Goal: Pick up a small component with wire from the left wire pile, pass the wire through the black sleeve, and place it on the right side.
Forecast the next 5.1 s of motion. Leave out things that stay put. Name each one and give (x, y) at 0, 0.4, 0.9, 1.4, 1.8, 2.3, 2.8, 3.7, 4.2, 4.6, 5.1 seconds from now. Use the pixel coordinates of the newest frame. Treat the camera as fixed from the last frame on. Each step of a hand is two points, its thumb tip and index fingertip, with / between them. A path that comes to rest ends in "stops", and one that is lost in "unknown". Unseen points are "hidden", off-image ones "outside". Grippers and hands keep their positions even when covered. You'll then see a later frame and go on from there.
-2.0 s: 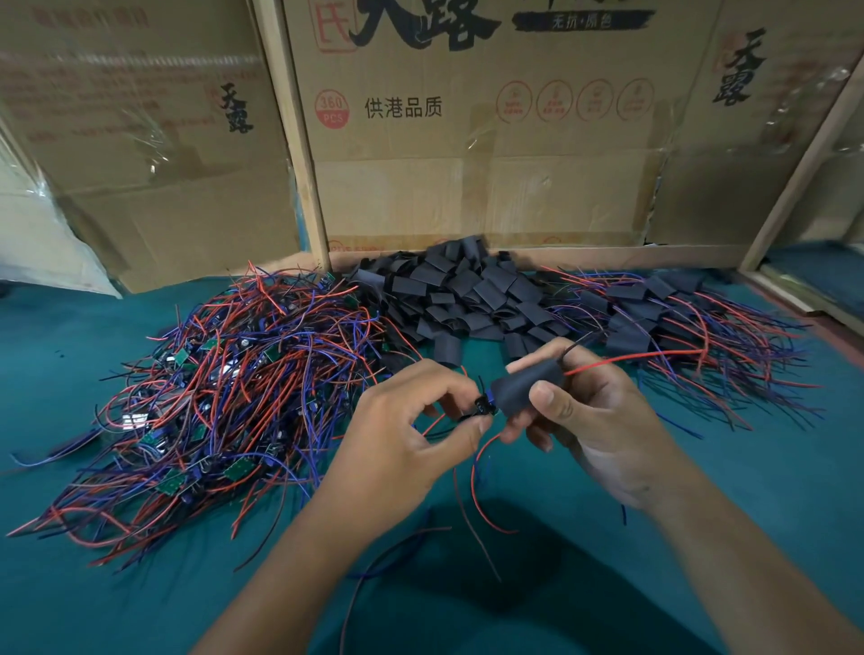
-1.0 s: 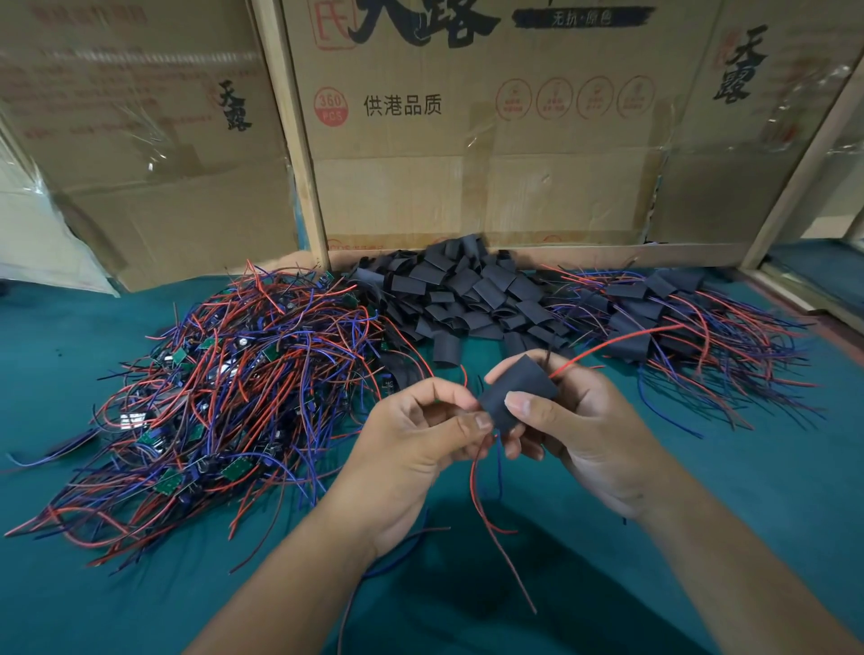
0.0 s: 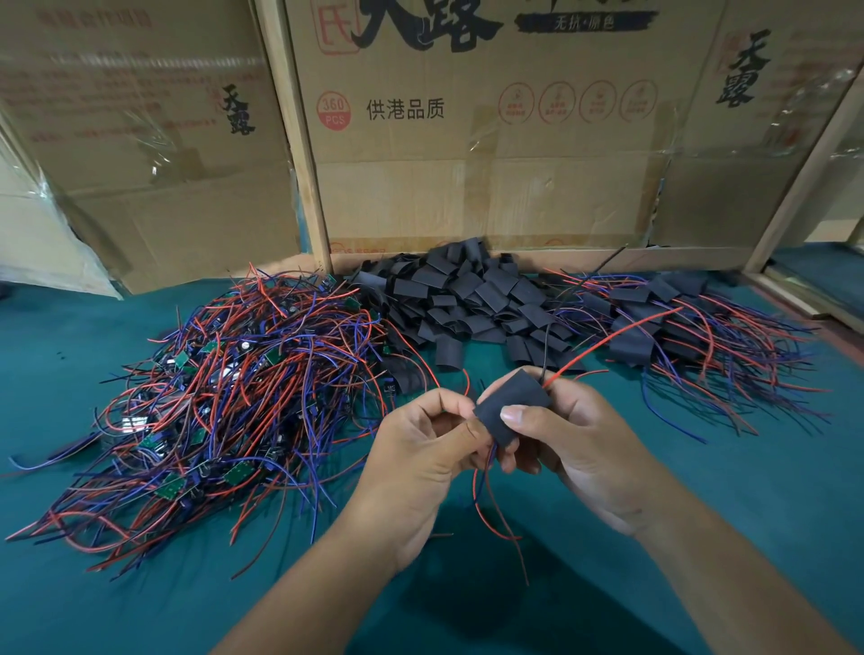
small circuit board with wires: (504, 415) (526, 396) hidden hidden hidden hidden hidden hidden hidden hidden hidden
black sleeve: (512, 405) (530, 389) hidden hidden hidden hidden hidden hidden hidden hidden hidden
small circuit board with wires: hidden hidden hidden hidden hidden hidden (307, 139) (440, 389) (462, 423) (445, 414) (431, 409)
left hand: (493, 420)/(477, 420) (490, 411)/(468, 420) (452, 401)/(448, 423) (413, 392)/(413, 396) (268, 313)/(267, 317) (330, 278)/(346, 271) (313, 133)/(312, 126) (443, 396)/(447, 377) (463, 433)/(460, 424) (449, 407)/(448, 417) (441, 391)/(448, 403)
right hand: (505, 411)/(488, 417) (518, 395)/(506, 399) (639, 284)/(657, 292) (467, 413)/(466, 401) (469, 421)/(462, 417) (476, 419)/(466, 418) (477, 415)/(469, 416) (523, 385)/(510, 377) (501, 403)/(481, 370) (471, 422)/(469, 415) (493, 400)/(489, 411)

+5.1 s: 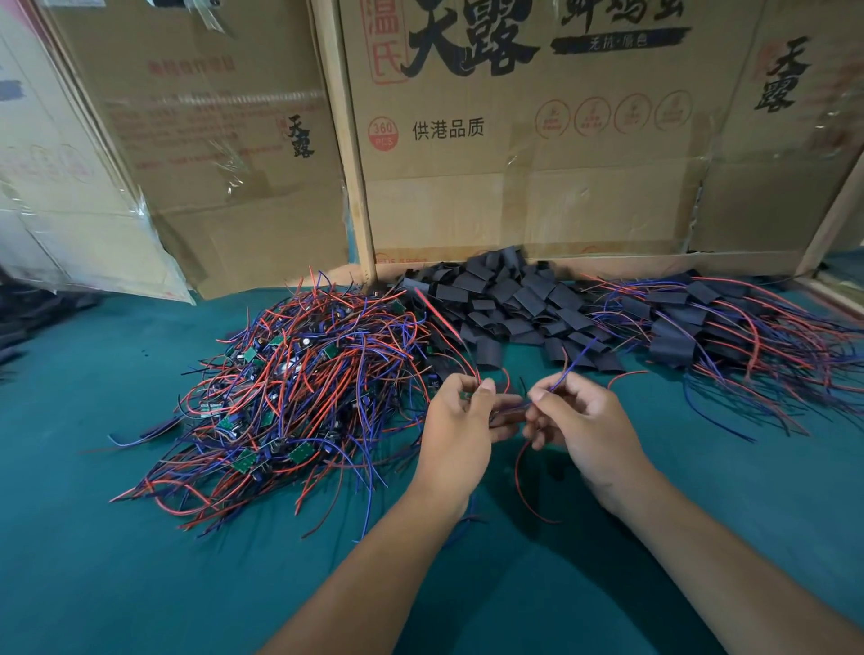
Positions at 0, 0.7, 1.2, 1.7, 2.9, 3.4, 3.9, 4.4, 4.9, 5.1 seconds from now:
small circuit board with wires: (475, 400) (478, 394) (479, 399) (501, 403) (494, 414) (494, 415) (500, 413) (498, 411) (510, 418) (509, 417)
black sleeve: hidden hidden hidden hidden (452, 372) (484, 350) (540, 388) (548, 391) (581, 364) (575, 374)
left hand: (484, 382)/(491, 394) (497, 392)/(499, 396) (508, 395)/(497, 396) (525, 388)/(527, 397) (513, 394)/(507, 427) (515, 392)/(508, 423) (520, 394)/(521, 425) (523, 391)/(529, 420) (530, 401)/(535, 429) (529, 400)/(533, 429)
right hand: (533, 392)/(531, 401) (559, 370)/(558, 376) (589, 355)/(596, 364) (553, 384)/(566, 393) (458, 389)/(452, 364) (468, 372)/(472, 353) (527, 411)/(533, 420) (549, 396)/(547, 380) (598, 364)/(571, 345) (594, 375)/(564, 357)

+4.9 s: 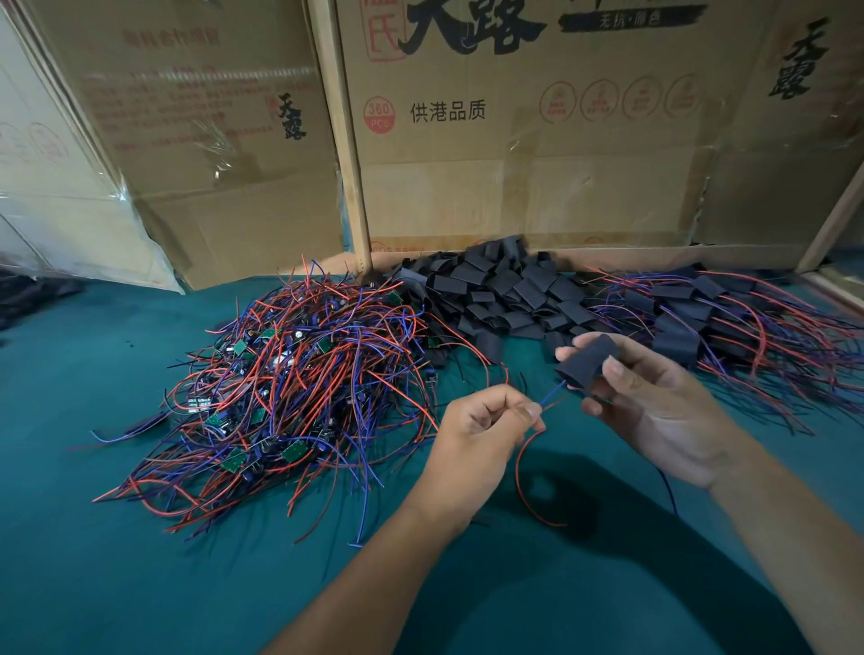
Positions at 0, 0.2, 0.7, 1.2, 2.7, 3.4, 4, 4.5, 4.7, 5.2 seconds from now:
small circuit board with wires: (513, 420) (512, 419) (507, 415) (507, 419) (505, 414) (492, 403) (467, 434) (506, 402) (519, 409) (525, 401)
black sleeve: (587, 363) (581, 373) (590, 365) (582, 370) (570, 379) (546, 395) (544, 397) (553, 379) (566, 366) (549, 376)
left hand: (534, 402)/(539, 432) (533, 401)/(538, 433) (528, 396)/(533, 424) (527, 404)/(534, 433) (520, 400)/(532, 422) (495, 407)/(509, 399) (500, 445)/(482, 439) (526, 402)/(516, 403) (533, 419)/(529, 410) (544, 414)/(516, 402)
right hand: (604, 363)/(577, 342) (600, 375)/(569, 355) (605, 365)/(577, 344) (602, 369)/(574, 348) (586, 375)/(556, 359) (559, 397)/(537, 377) (551, 401)/(532, 369) (576, 382)/(535, 358) (591, 368)/(540, 355) (562, 372)/(523, 362)

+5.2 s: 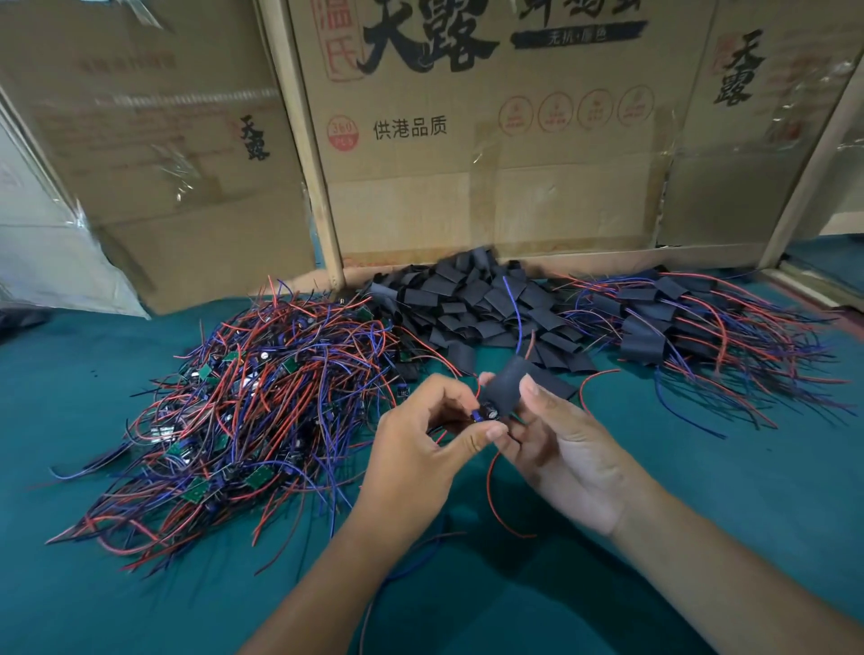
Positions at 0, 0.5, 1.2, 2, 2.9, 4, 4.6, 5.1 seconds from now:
small circuit board with wires: (486, 412) (482, 408) (482, 406) (487, 410) (489, 412) (617, 315) hidden hidden
black sleeve: (510, 385) (510, 390) (506, 393) (500, 402) (497, 408) (621, 314) hidden hidden
left hand: (505, 425)/(478, 414) (496, 419)/(472, 418) (494, 417)/(469, 415) (481, 422)/(461, 409) (481, 421)/(470, 422) (473, 412)/(470, 425) (507, 455)/(485, 465) (499, 460)/(472, 476)
right hand: (522, 381)/(485, 373) (521, 380)/(499, 380) (513, 395)/(506, 389) (502, 408)/(489, 380) (517, 380)/(481, 381) (624, 306)/(624, 314) (480, 364)/(476, 371) (384, 369)/(398, 360)

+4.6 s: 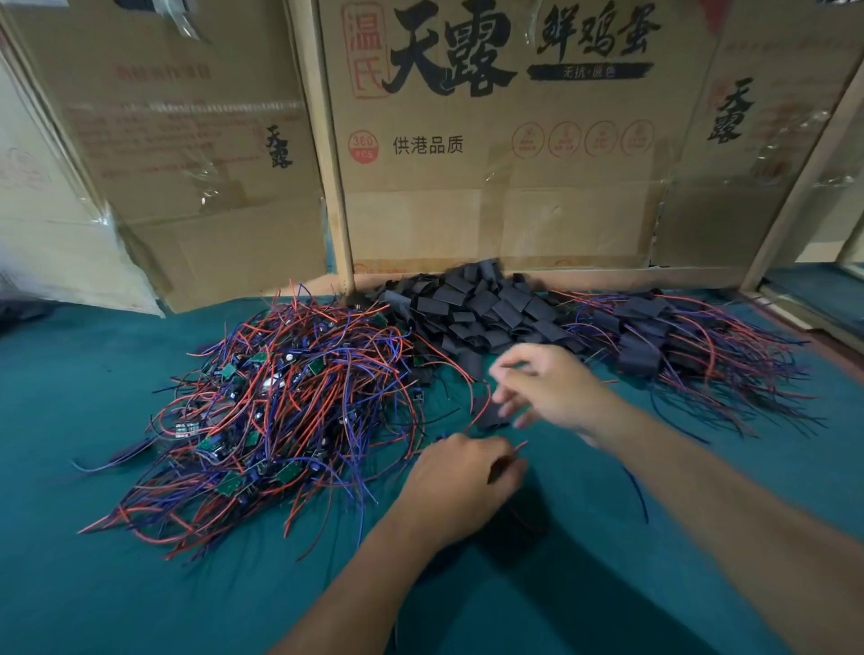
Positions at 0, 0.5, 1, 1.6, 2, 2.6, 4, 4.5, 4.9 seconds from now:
small circuit board with wires: hidden hidden (418, 394) (439, 386) (441, 384) (443, 382) (389, 360) (378, 359) (381, 359)
black sleeve: hidden hidden hidden hidden hidden hidden (512, 431) (507, 470) (506, 463)
left hand: (523, 457)/(501, 465) (516, 461)/(489, 475) (507, 458)/(492, 467) (450, 371)/(460, 405) (459, 377)/(465, 399) (470, 383)/(480, 371) (413, 360)/(418, 361) (400, 353)/(406, 357) (404, 356)/(411, 359)
right hand: (498, 373)/(493, 379) (400, 374)/(411, 365) (410, 398)/(430, 389) (450, 388)/(441, 381) (424, 361)/(415, 352) (445, 367)/(443, 374) (515, 439)/(502, 413) (517, 471)/(485, 437) (513, 465)/(482, 427)

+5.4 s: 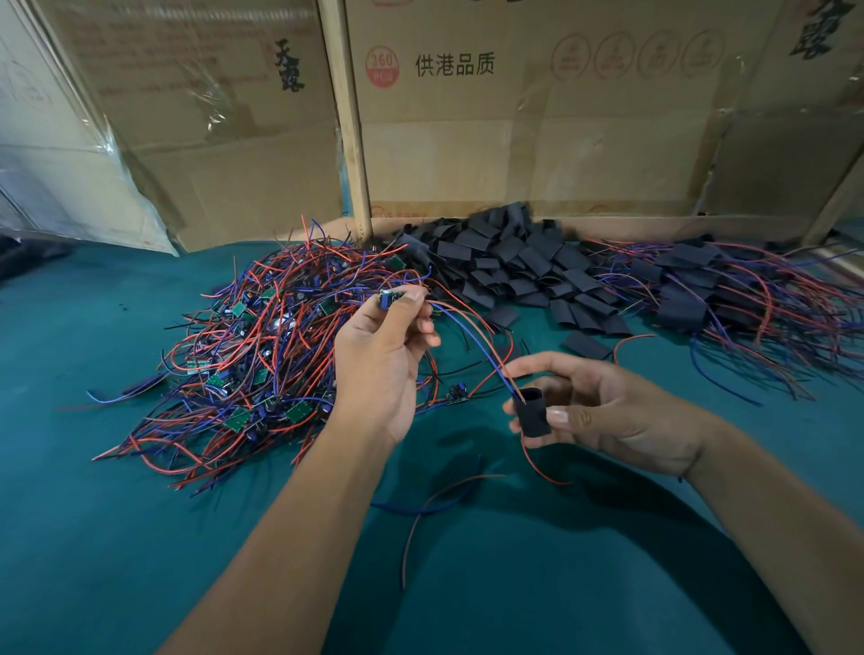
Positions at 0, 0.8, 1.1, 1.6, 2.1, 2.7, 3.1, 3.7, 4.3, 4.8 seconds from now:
small circuit board with wires: (391, 298) (417, 307) (469, 327) (510, 347) (506, 350) (505, 349) (507, 347) (518, 361) stops
black sleeve: (532, 412) (529, 400) (537, 362) (540, 355) (533, 358) (533, 360) (542, 365) (539, 368) (539, 359) (539, 360)
left hand: (418, 296)/(425, 297) (443, 310)/(447, 312) (482, 331)/(503, 342) (504, 328)/(519, 373) (496, 325)/(485, 391) (498, 324)/(480, 389) (500, 325)/(481, 388) (516, 339)/(502, 400) (513, 353)/(507, 389) (517, 353)/(516, 390)
right hand: (540, 414)/(503, 373) (540, 401)/(508, 366) (526, 382)/(531, 338) (537, 374)/(541, 318) (528, 381)/(532, 328) (527, 382)/(530, 330) (527, 382)/(526, 341) (524, 385)/(519, 341) (530, 372)/(514, 337) (528, 372)/(513, 335)

